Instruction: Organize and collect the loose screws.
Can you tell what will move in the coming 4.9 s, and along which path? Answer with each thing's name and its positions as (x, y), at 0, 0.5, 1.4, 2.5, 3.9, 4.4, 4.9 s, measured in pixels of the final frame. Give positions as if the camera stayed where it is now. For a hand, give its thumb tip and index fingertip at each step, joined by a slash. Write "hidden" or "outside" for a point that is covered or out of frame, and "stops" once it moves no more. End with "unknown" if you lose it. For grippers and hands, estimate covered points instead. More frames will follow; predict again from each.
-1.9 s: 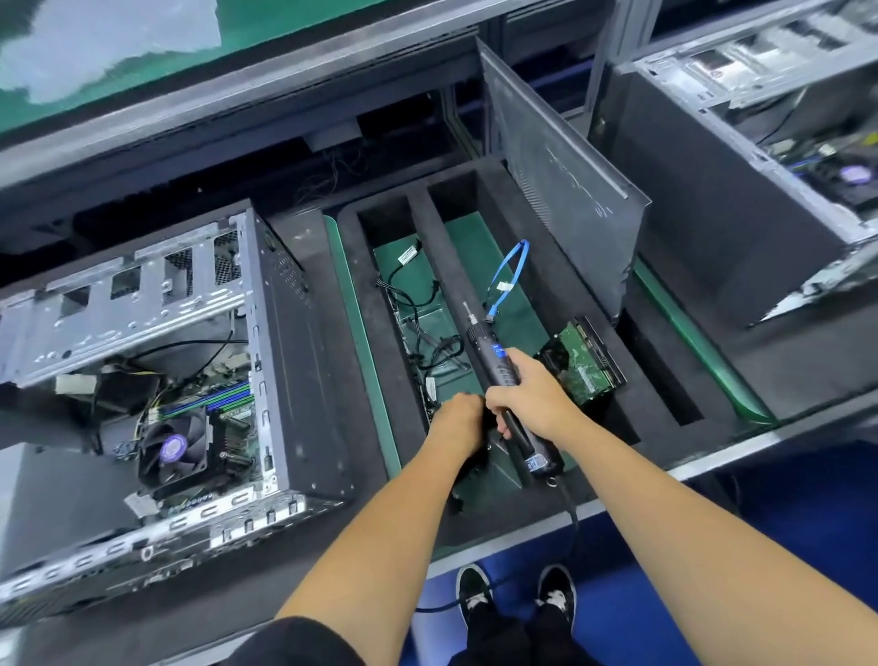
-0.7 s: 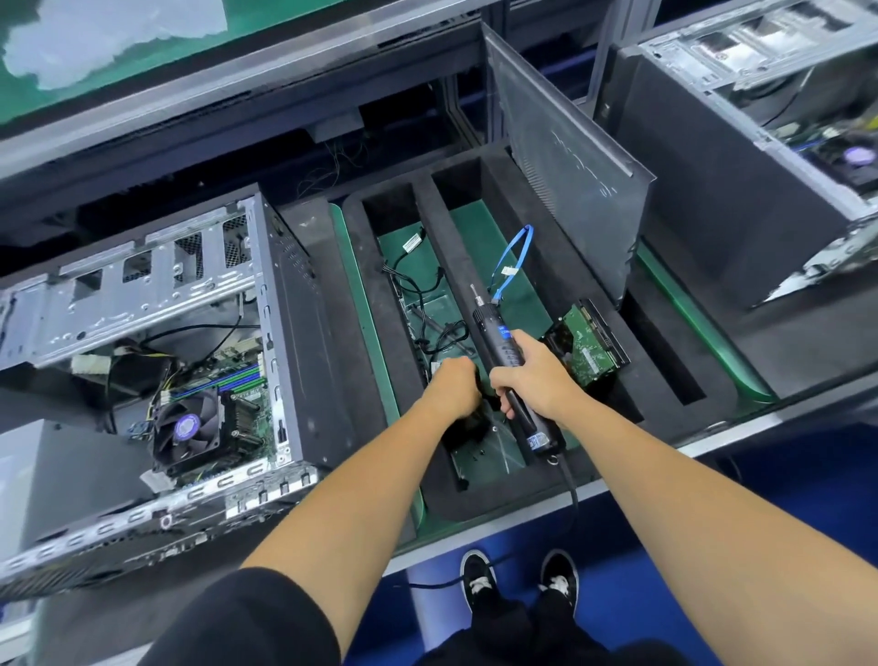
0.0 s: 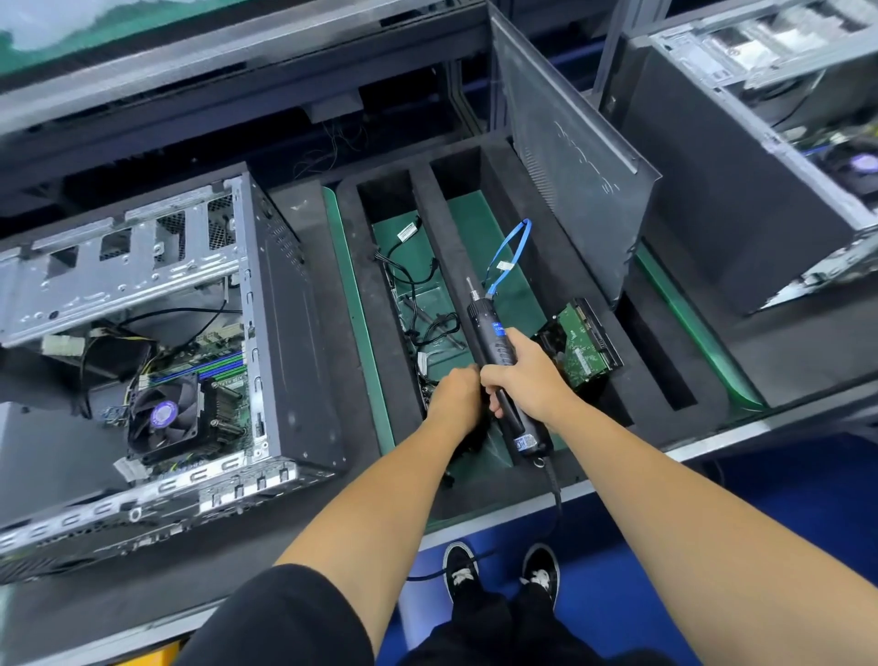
left hand: (472, 394)/(480, 397) (438, 389)/(442, 382) (461, 407)/(470, 397) (448, 390)/(455, 382) (444, 391)/(446, 374) stops

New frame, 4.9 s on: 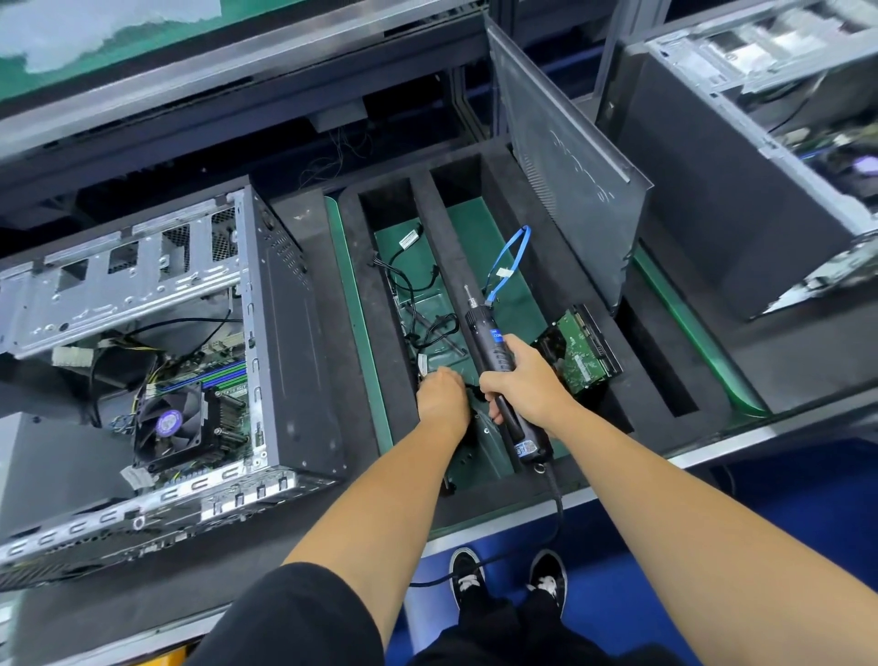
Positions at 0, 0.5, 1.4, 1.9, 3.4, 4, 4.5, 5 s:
left hand: (444, 395)/(443, 382) (450, 402)/(451, 399) (454, 401)/(456, 399) (464, 429)/(463, 411) (474, 409)/(486, 417) (462, 404)/(466, 400) (462, 407)/(473, 406) (429, 369)/(437, 369)

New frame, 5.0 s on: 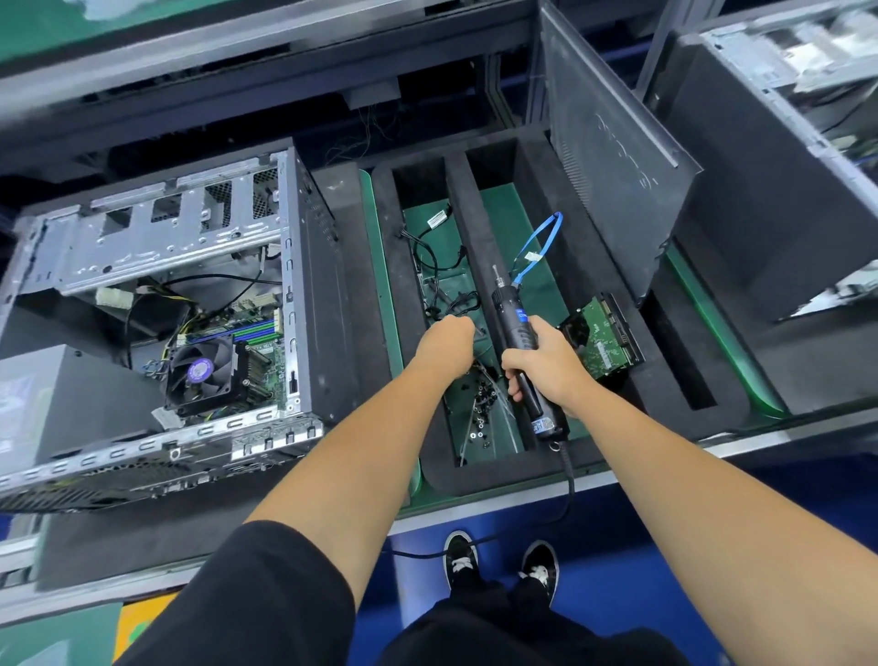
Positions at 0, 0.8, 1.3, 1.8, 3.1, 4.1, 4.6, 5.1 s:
left hand: (451, 344)/(459, 345) (481, 397)/(499, 393) (467, 364)/(469, 365) (473, 386)/(479, 383) (465, 370)/(473, 368) (457, 370)/(465, 359) (473, 364)/(480, 358) (477, 370)/(483, 364)

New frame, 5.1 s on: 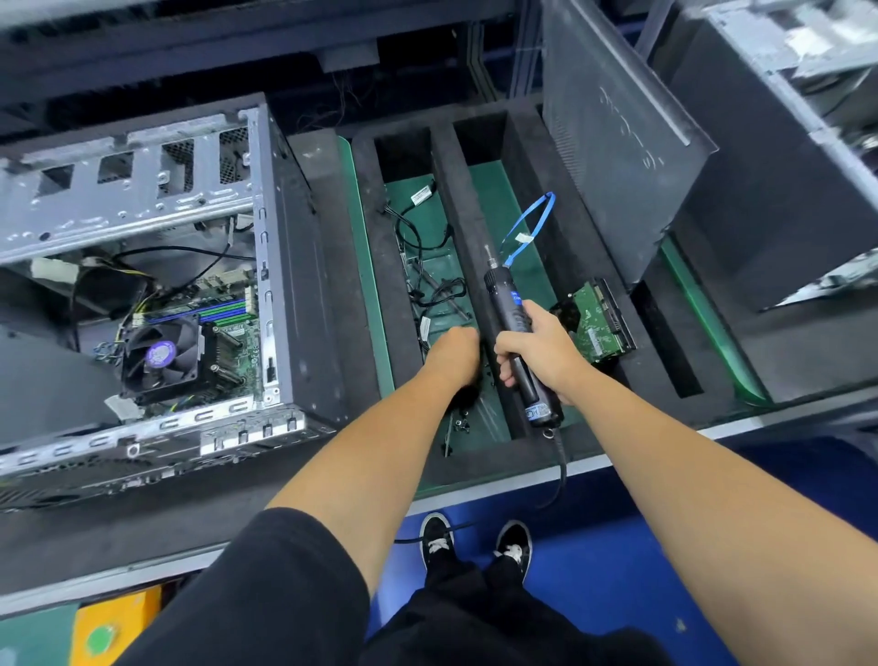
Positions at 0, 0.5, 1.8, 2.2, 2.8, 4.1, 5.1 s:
left hand: (464, 355)/(470, 349) (473, 350)/(473, 341) (468, 350)/(466, 339) (478, 363)/(488, 369) (456, 342)/(456, 334) (465, 411)/(465, 409) (466, 407)/(469, 406)

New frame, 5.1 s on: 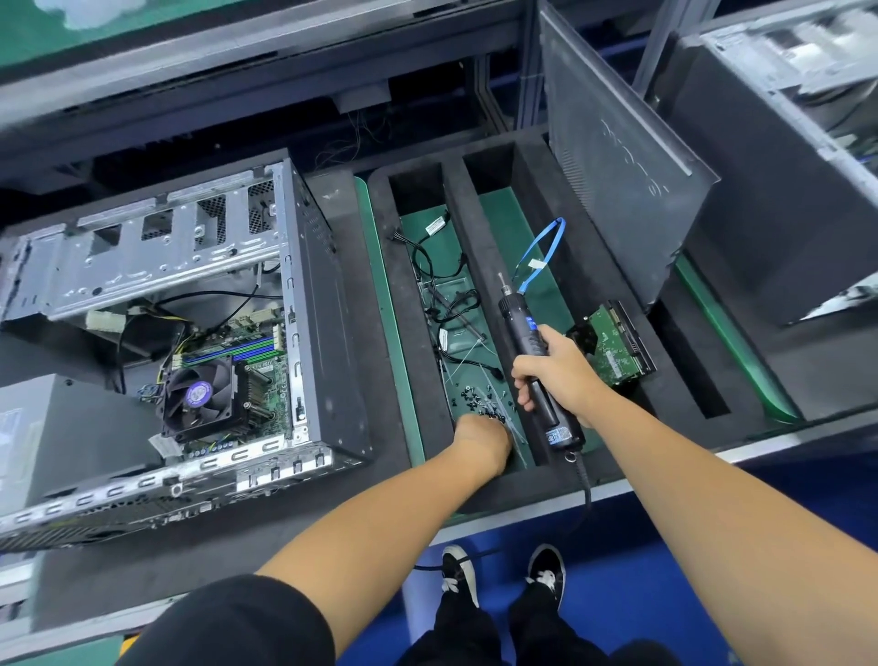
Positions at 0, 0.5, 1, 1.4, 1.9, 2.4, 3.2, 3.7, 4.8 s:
left hand: (488, 433)/(491, 432) (485, 418)/(491, 409) (486, 419)/(495, 403) (494, 430)/(495, 432) (492, 436)/(493, 430) (491, 424)/(495, 421) (492, 426)/(499, 417) (507, 401)/(496, 406) (469, 386)/(476, 384)

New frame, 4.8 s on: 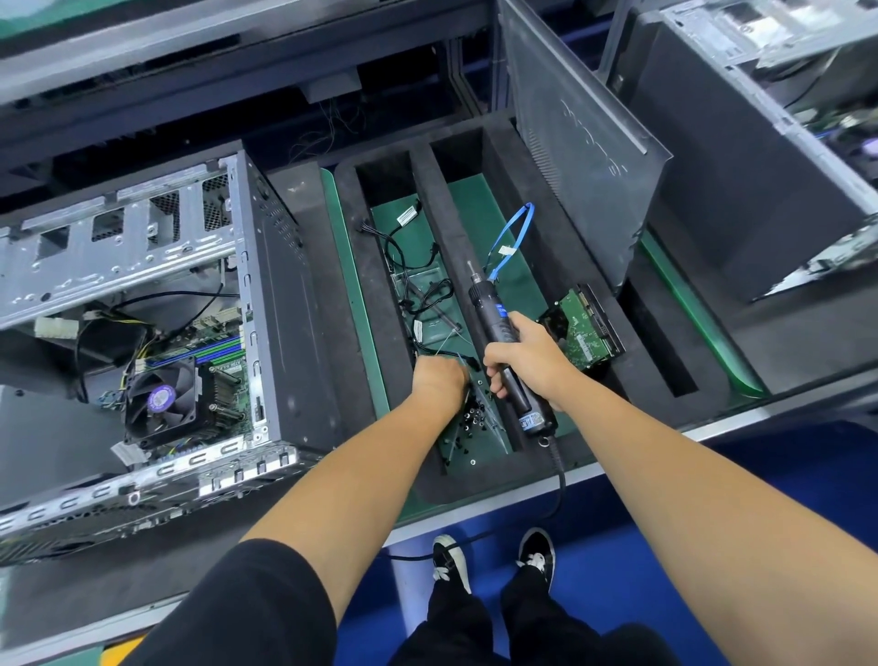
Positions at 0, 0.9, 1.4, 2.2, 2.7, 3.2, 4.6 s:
left hand: (444, 377)/(452, 374) (466, 412)/(467, 411) (460, 404)/(463, 403) (455, 380)/(454, 378) (458, 396)/(472, 389) (452, 379)/(456, 373) (452, 390)/(464, 381)

